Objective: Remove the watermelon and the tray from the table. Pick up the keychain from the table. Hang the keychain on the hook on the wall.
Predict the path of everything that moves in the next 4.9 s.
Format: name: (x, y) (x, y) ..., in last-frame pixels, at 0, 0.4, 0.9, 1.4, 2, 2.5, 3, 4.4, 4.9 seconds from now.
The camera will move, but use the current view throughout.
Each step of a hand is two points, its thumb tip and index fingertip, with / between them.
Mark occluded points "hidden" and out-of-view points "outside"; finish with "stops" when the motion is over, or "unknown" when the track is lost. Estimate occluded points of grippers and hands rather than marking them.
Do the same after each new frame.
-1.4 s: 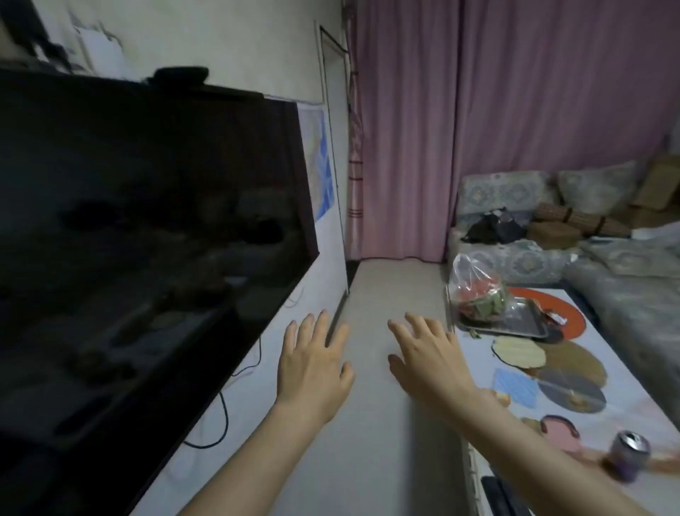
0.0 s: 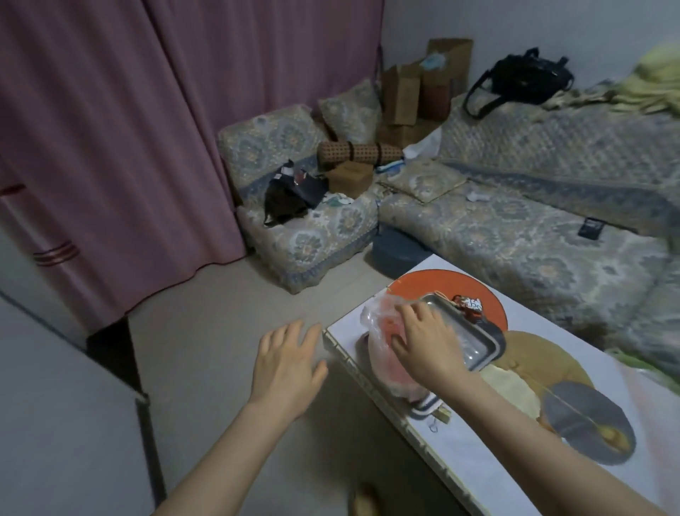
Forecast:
pixel cat keychain with cord loop: (469, 305) (469, 305) (469, 305) (469, 305) (469, 305) (454, 302) (455, 265) (221, 199) (164, 328)
left hand: (322, 362)/(317, 328) (333, 243)/(337, 224) (354, 218)/(368, 210) (399, 228)/(415, 229) (455, 277)/(468, 287) (456, 302)/(459, 308) (464, 272)/(459, 271) (194, 184)/(199, 203) (128, 343)/(130, 347)
right hand: (391, 329)/(397, 306) (391, 251)/(401, 240) (392, 248)/(405, 244) (423, 264)/(436, 266) (441, 289)/(451, 296) (440, 296)/(450, 306) (454, 274)/(463, 283) (195, 197)/(195, 199) (95, 367)/(65, 367)

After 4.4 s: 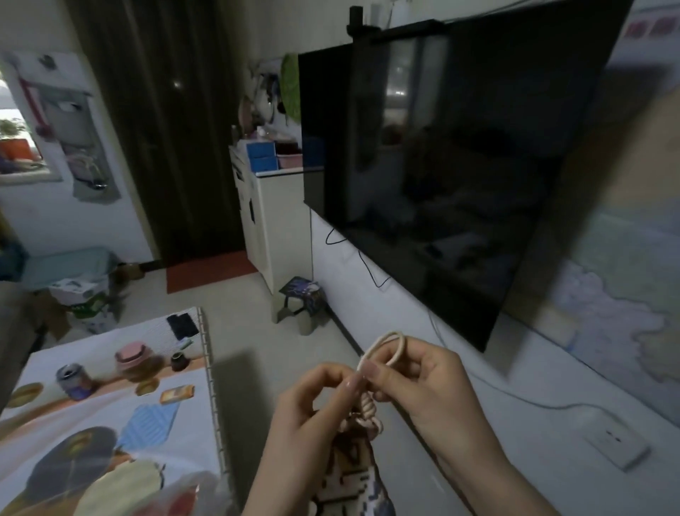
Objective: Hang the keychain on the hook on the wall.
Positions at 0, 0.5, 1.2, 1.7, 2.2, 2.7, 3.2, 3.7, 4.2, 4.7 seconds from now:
pixel cat keychain with cord loop: (351, 470) (360, 293) (286, 184) (230, 162) (223, 135) (233, 107) (245, 97) (268, 88) (273, 101) (271, 101)
left hand: (366, 381)/(367, 391) (349, 241)/(354, 250) (279, 155)/(283, 158) (222, 137)/(225, 139) (217, 109)/(219, 112) (231, 83)/(232, 86) (247, 74)/(246, 77) (268, 65)/(268, 68) (274, 79)/(275, 81) (269, 90)/(270, 87)
right hand: (360, 362)/(363, 366) (359, 238)/(367, 232) (286, 160)/(287, 157) (234, 138)/(231, 137) (227, 109)/(225, 108) (239, 83)/(237, 84) (253, 74)/(250, 75) (273, 64)/(272, 67) (279, 79)/(280, 81) (273, 98)/(275, 98)

